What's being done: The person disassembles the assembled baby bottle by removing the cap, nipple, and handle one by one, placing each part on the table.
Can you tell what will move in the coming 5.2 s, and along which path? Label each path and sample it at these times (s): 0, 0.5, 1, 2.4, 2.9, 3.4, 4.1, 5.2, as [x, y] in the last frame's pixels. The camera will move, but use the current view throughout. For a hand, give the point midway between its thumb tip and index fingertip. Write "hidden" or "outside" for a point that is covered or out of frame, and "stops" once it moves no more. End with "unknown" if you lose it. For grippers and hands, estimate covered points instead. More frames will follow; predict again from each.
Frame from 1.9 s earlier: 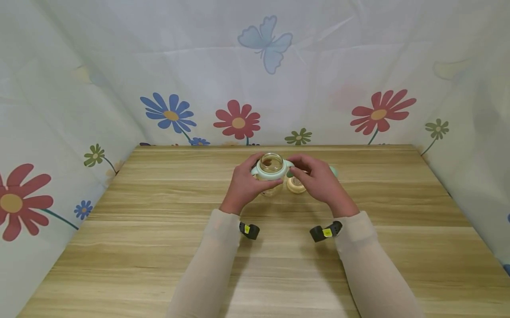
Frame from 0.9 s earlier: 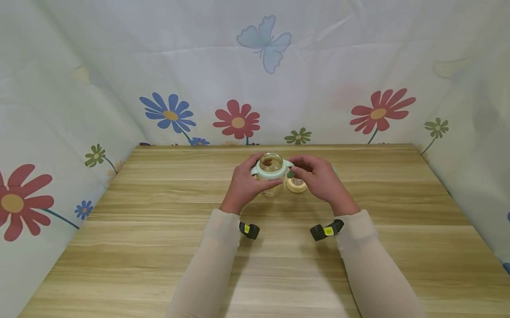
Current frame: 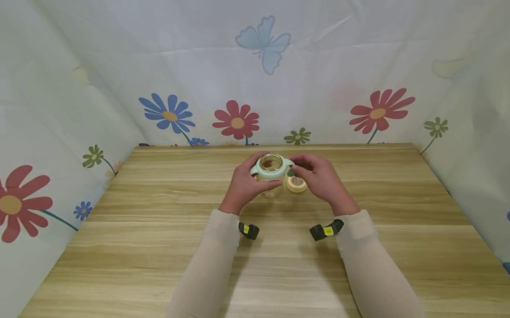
mint green bottle handle ring: [271, 166] [272, 165] [272, 164] [274, 161] [275, 159] [279, 153] [282, 149] [291, 142]
right hand: [283, 164] [284, 164] [285, 163] [287, 160] [288, 158] [292, 154] [295, 152] [303, 149]

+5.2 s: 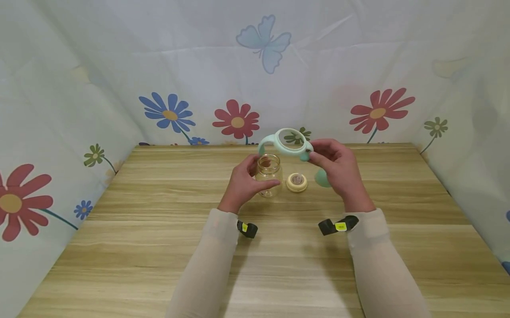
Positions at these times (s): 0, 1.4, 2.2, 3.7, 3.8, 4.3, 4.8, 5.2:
mint green bottle handle ring: [291, 141] [298, 140] [304, 145] [313, 156] [314, 156] [315, 160] [316, 163] [316, 166]
right hand: [303, 148] [309, 155] [314, 160] [323, 168] [324, 168] [324, 171] [323, 175] [324, 177]

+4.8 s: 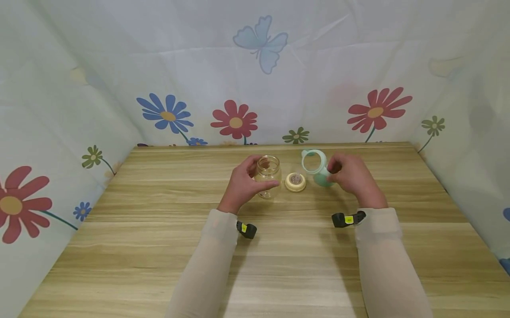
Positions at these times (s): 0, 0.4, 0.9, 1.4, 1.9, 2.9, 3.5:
mint green bottle handle ring: [314, 163] [315, 166] [316, 169] [317, 171] [318, 173] stops
right hand: [322, 174] [322, 177] [323, 179] [324, 181] [325, 184] stops

